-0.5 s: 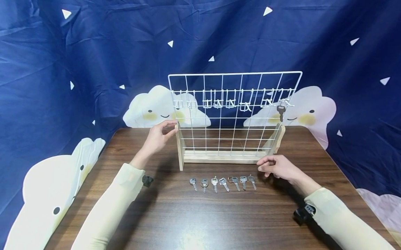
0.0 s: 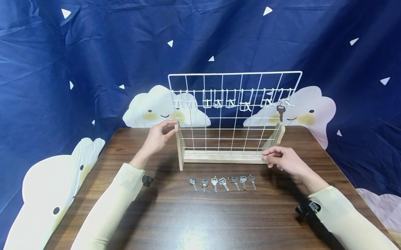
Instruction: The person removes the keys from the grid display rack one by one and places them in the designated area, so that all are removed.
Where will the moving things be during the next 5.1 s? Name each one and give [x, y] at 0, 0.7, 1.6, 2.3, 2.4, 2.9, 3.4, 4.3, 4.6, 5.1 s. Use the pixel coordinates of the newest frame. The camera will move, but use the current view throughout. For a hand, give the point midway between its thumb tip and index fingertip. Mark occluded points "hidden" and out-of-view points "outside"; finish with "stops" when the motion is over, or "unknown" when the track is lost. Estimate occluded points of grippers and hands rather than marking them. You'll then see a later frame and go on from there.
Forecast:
silver metal key: [281, 112] [281, 112] [281, 112] [281, 112] [281, 112] [281, 112] [282, 113] [286, 114] [287, 116] [284, 126]
right hand: [267, 157] [276, 143] [289, 126] [291, 114] [290, 114] [287, 110] [287, 110] [294, 114] [296, 114] [290, 123]

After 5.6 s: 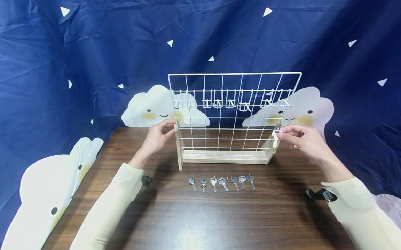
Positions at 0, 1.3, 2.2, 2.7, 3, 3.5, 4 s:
silver metal key: [276, 138] [265, 161] [259, 173] [258, 178] stops
right hand: [282, 135] [270, 158] [265, 170] [263, 176] stops

